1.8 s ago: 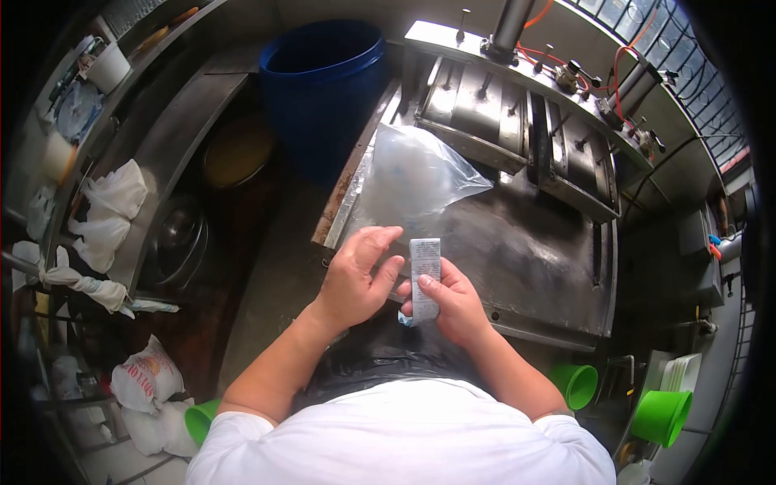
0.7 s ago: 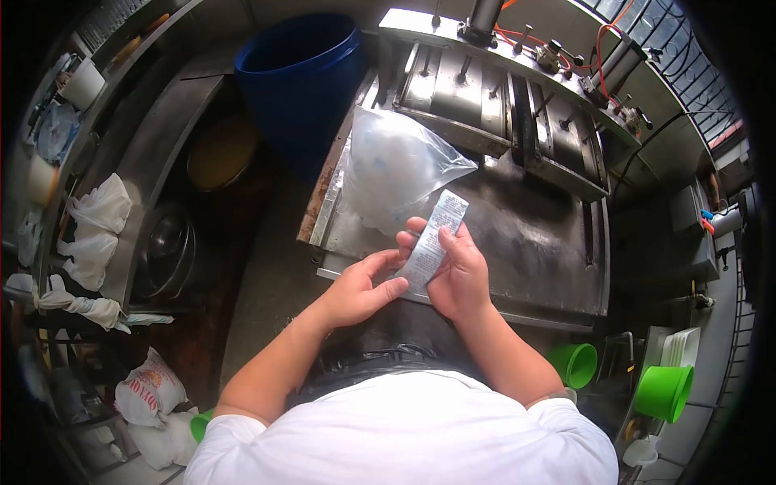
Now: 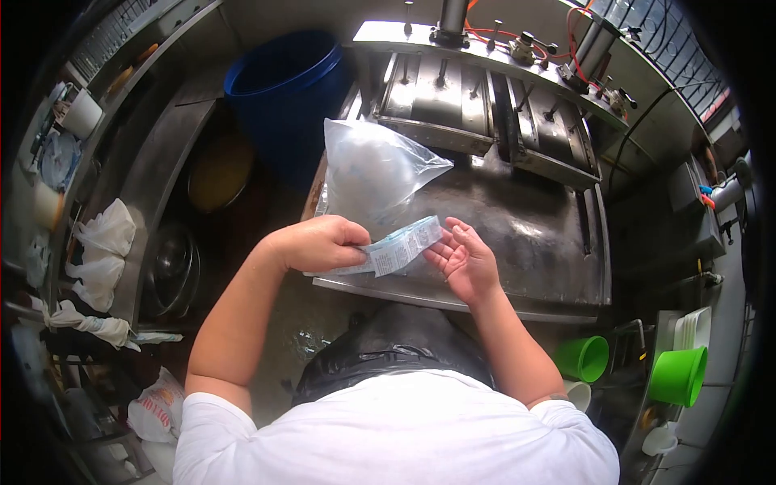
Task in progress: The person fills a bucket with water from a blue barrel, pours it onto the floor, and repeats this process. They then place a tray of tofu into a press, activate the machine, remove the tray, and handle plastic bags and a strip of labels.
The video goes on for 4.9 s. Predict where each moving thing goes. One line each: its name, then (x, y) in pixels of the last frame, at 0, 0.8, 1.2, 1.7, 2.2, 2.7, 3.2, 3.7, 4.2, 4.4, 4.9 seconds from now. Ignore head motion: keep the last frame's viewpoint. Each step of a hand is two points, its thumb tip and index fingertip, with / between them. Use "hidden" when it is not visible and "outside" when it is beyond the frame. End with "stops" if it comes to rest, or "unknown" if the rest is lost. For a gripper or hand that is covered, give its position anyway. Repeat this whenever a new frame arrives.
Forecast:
strip of printed labels: (394, 249) (376, 258) (345, 254) (368, 258) (375, 277) (339, 335) (306, 366) (282, 363) (389, 363) (410, 370) (407, 398)
left hand: (362, 259)/(363, 256) (351, 252)/(357, 250) (312, 244)/(315, 241) (353, 257)/(365, 257) (359, 272)/(373, 273) (329, 344)/(345, 339) (298, 360)/(305, 356) (257, 368)/(260, 359) (74, 353)/(74, 365) (82, 349)/(82, 361) (94, 328)/(95, 337)
right hand: (457, 226)/(450, 217) (373, 273)/(357, 216) (368, 236)/(365, 196) (423, 226)/(375, 228) (425, 275)/(396, 244) (349, 314)/(342, 302) (322, 349)/(307, 335) (293, 342)/(288, 330) (417, 357)/(414, 345) (442, 367)/(436, 355) (442, 403)/(440, 387)

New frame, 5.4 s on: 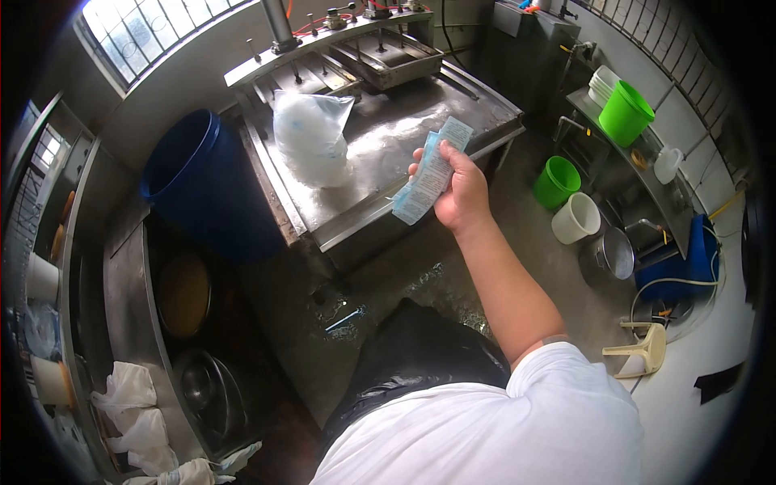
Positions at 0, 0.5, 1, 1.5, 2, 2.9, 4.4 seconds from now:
strip of printed labels: (430, 172) (413, 178) (418, 188) (417, 193) (415, 173) (421, 165) (462, 166)
plastic-wrapped bottle with blue cap: hidden hidden hidden hidden hidden outside (325, 205)
left hand: (170, 469)/(180, 479) outside outside outside (193, 441)/(197, 434) unknown
right hand: (446, 140)/(434, 140) (427, 142)/(414, 143) (433, 151)/(419, 150) (429, 154)/(415, 157) (424, 138)/(412, 140) (433, 129)/(420, 131) (466, 130)/(458, 134)

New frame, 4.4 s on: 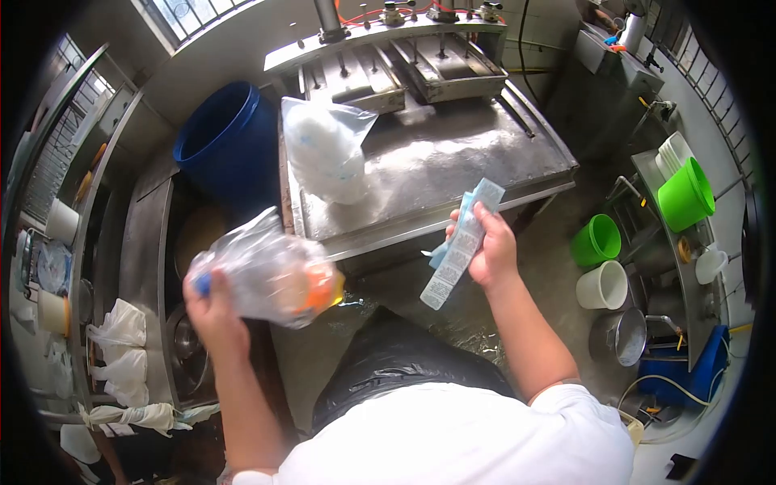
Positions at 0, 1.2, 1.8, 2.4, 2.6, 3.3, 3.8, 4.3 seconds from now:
strip of printed labels: (461, 244) (477, 135) (464, 125) (445, 116) (437, 127) (410, 146) (408, 143) (409, 137)
plastic-wrapped bottle with blue cap: (269, 279) (399, 90) (407, 93) (396, 93) stops
left hand: (214, 265)/(211, 257) (410, 87)/(383, 76) (417, 103)/(361, 95) (444, 131)/(443, 139) (433, 137)/(434, 147) (405, 141)/(403, 149) (418, 132)/(409, 137) (369, 138)/(398, 152)
right hand: (480, 202)/(470, 201) (487, 114)/(482, 117) (462, 112)/(455, 116) (445, 104)/(436, 106) (441, 108)/(433, 107) (446, 123)/(442, 131) (422, 132)/(405, 129) (426, 137)/(421, 139)

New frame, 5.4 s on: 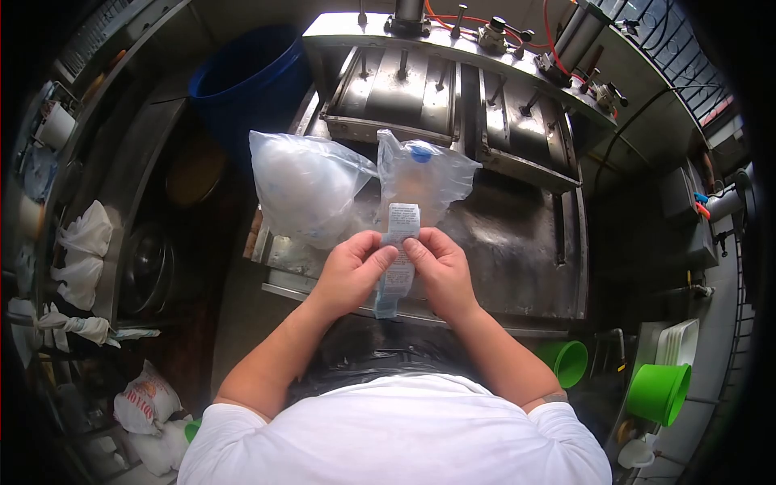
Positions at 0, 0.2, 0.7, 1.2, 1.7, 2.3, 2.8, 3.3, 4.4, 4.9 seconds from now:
strip of printed labels: (398, 257) (398, 257) (416, 248) (420, 255) (427, 253) (415, 240) (441, 279) hidden (456, 260) (452, 273)
clear plastic bag: (308, 181) (308, 181) (308, 181) (308, 181) (308, 181) (275, 147) (402, 237) (413, 253) (418, 200) (422, 190)
left hand: (391, 250)/(398, 244) (387, 244)/(394, 242) (393, 252)/(398, 249) (398, 259)/(404, 250) (283, 168)/(237, 146) (208, 138)/(216, 138) (233, 281)/(315, 244) (348, 201)/(364, 198) (361, 192)/(382, 205) (395, 241)/(385, 214)
right hand: (409, 240)/(401, 238) (411, 236)/(399, 230) (430, 219)/(414, 211) (419, 232)/(403, 224) (425, 227)/(411, 224) (401, 211)/(393, 207) (439, 232)/(427, 228) (457, 240)/(442, 222) (462, 216)/(449, 229) (450, 245)/(435, 249)

